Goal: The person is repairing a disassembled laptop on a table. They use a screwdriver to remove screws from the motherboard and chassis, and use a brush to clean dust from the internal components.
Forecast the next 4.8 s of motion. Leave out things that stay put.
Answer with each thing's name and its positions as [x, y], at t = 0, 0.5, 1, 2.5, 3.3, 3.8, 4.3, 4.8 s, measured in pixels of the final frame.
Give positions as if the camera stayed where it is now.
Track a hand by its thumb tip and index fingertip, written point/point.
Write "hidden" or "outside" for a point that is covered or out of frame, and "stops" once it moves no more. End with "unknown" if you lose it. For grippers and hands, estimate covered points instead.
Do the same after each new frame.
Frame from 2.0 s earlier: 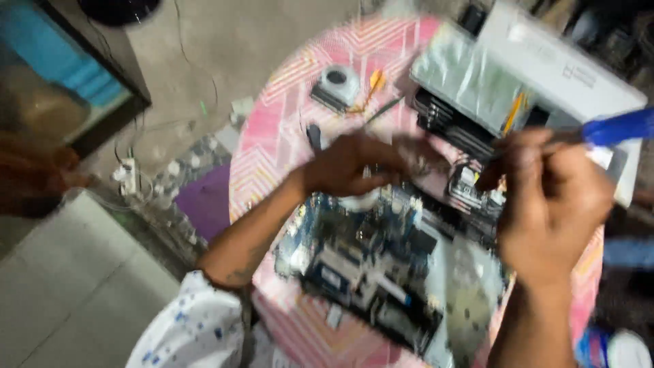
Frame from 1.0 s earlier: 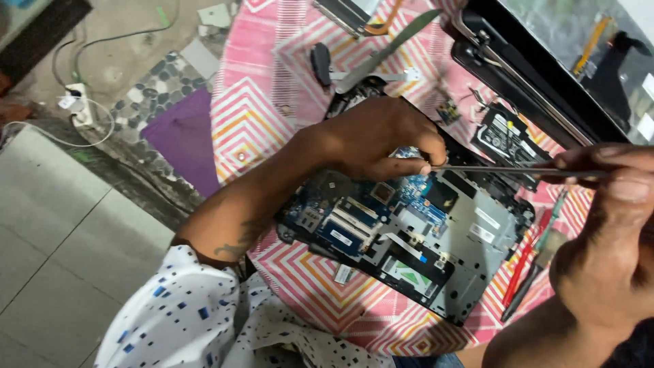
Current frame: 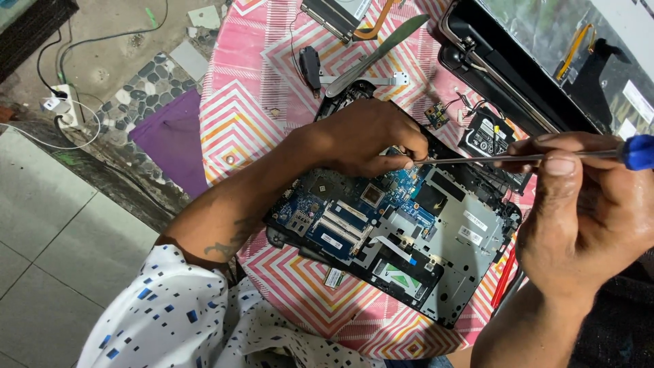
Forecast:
long screwdriver with blue and white handle: [557, 156] [558, 155] [556, 150] [554, 153] [554, 167] [543, 175] [538, 194] [560, 230]
left hand: [410, 163]/[415, 162] [426, 168]/[423, 166] [431, 165]/[446, 168] [441, 166]/[439, 163] [435, 162]/[439, 169] [430, 173]/[427, 167] [428, 184]/[431, 178] [420, 203]/[435, 195]
right hand: [564, 154]/[548, 146] [537, 145]/[539, 143] [512, 145]/[507, 146] [498, 155]/[505, 154] unknown

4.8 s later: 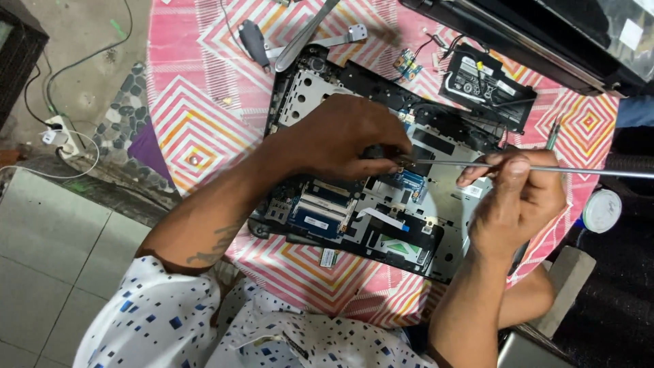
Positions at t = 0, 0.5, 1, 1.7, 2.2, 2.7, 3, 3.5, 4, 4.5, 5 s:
long screwdriver with blue and white handle: [547, 169] [545, 168] [530, 202] [545, 319] [531, 331] [538, 324] [538, 321] [539, 321] [512, 297] [463, 286] [458, 282]
left hand: [394, 167]/[407, 156] [411, 141]/[420, 138] [412, 141]/[410, 142] [386, 218]/[398, 215] [412, 241]/[415, 235] [413, 238]/[415, 232] [414, 240]/[417, 233] [421, 242]/[436, 236] [333, 235]/[336, 219] [328, 226]/[325, 216] [327, 225]/[325, 215]
right hand: [520, 159]/[501, 167] [529, 155]/[505, 164] [513, 184]/[489, 177] [560, 326]/[531, 306] [525, 325]/[511, 313] [515, 303]/[514, 305] [518, 302]/[512, 301] [525, 318]/[517, 302] [504, 287]/[489, 277] [445, 272]/[435, 267] [437, 272]/[434, 268]

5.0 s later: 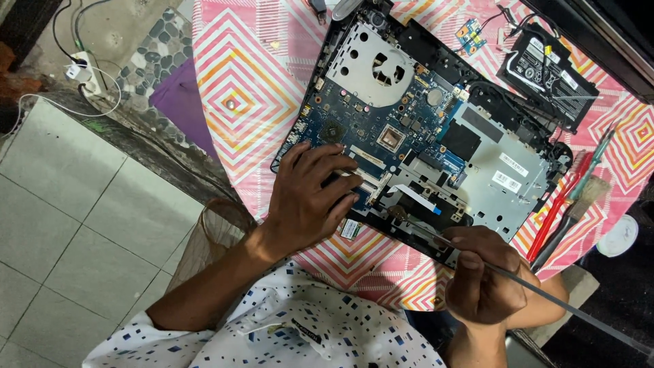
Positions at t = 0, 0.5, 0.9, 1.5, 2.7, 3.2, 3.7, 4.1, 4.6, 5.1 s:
long screwdriver with blue and white handle: [496, 269] [494, 278] [525, 290] [504, 259] [539, 299] [554, 263] outside [649, 359] outside outside
left hand: [358, 192]/[359, 182] [355, 192]/[361, 185] [514, 299]/[517, 274] [489, 291]/[533, 279] [427, 231]/[417, 217] [444, 240]/[440, 237] [522, 259]/[541, 237] [546, 281]/[548, 277] [550, 290]/[559, 270] [549, 281]/[548, 269]
right hand: [475, 255]/[469, 251] [446, 249]/[438, 244] [447, 246]/[440, 254] [426, 239]/[419, 230] unknown

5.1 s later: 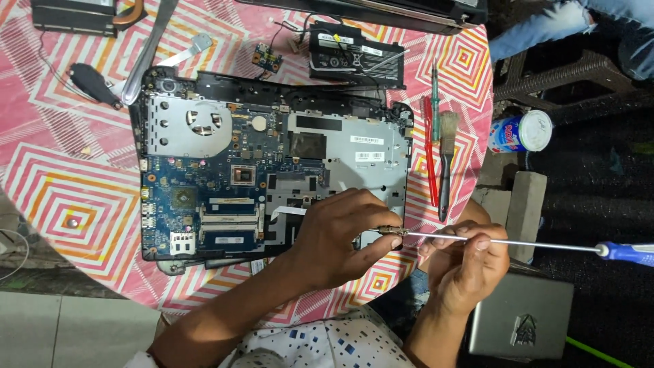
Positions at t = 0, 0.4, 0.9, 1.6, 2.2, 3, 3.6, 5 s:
long screwdriver with blue and white handle: [506, 242] [486, 244] [492, 243] [475, 241] [436, 225] [444, 225] [443, 216] [441, 198]
small wireless card with white label: [259, 267] [259, 267] [259, 267] [259, 267] [259, 267] [284, 262] [244, 115] [251, 95]
left hand: [399, 236]/[397, 225] [387, 241]/[387, 238] [395, 258]/[398, 257] [391, 247]/[398, 230] [242, 278]/[245, 272] [274, 262]/[284, 251] [229, 109]/[237, 111] [239, 86]/[237, 81]
right hand: [481, 238]/[463, 239] [463, 243]/[446, 240] [473, 248]/[459, 249] [477, 237]/[460, 240] [433, 220]/[416, 209] [431, 220]/[417, 210] [432, 212]/[417, 212] [435, 205]/[418, 224]

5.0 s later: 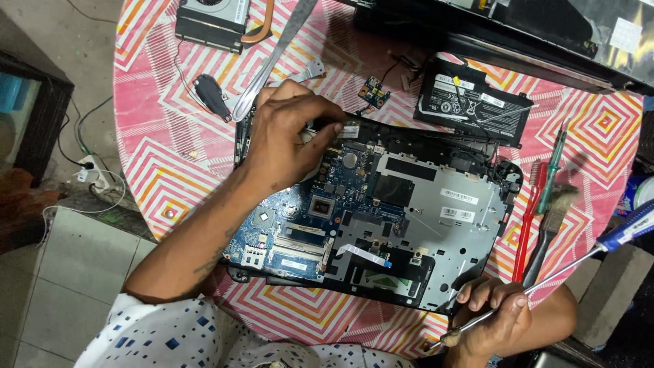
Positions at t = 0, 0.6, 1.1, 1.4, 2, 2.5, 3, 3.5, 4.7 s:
small wireless card with white label: [348, 131] [356, 135] [344, 104] [344, 106] [359, 136] stops
left hand: [341, 125]/[340, 119] [353, 129]/[354, 118] [334, 101]/[339, 97] [334, 99]/[336, 93] [355, 131]/[358, 123] [350, 130]/[361, 121] [349, 124]/[358, 124] [352, 125]/[359, 125] [358, 152]/[356, 128]

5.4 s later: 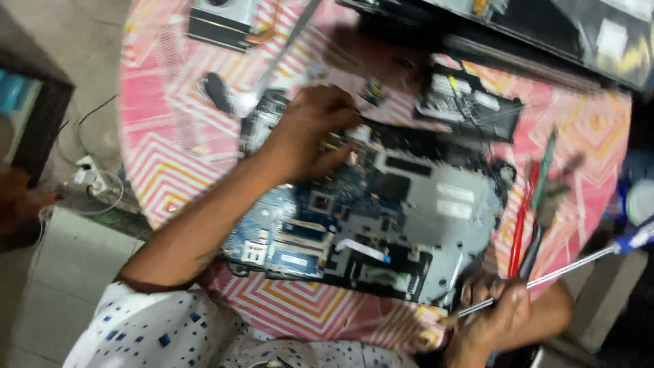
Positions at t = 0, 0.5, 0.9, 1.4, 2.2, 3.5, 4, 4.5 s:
long screwdriver with blue and white handle: [536, 282] [602, 353] outside outside [556, 345] outside outside outside
left hand: [355, 145]/[356, 128] [364, 148]/[371, 120] [456, 291]/[468, 267] [464, 318]/[469, 305] [426, 265]/[431, 266] [427, 237]/[435, 235] [436, 251]/[440, 246] [430, 248]/[435, 241]
right hand: [517, 292]/[495, 296] [590, 344]/[555, 326] outside/[576, 360] [570, 349]/[542, 337] [527, 329]/[514, 314] outside/[567, 350] outside/[577, 354] [577, 366]/[560, 339]

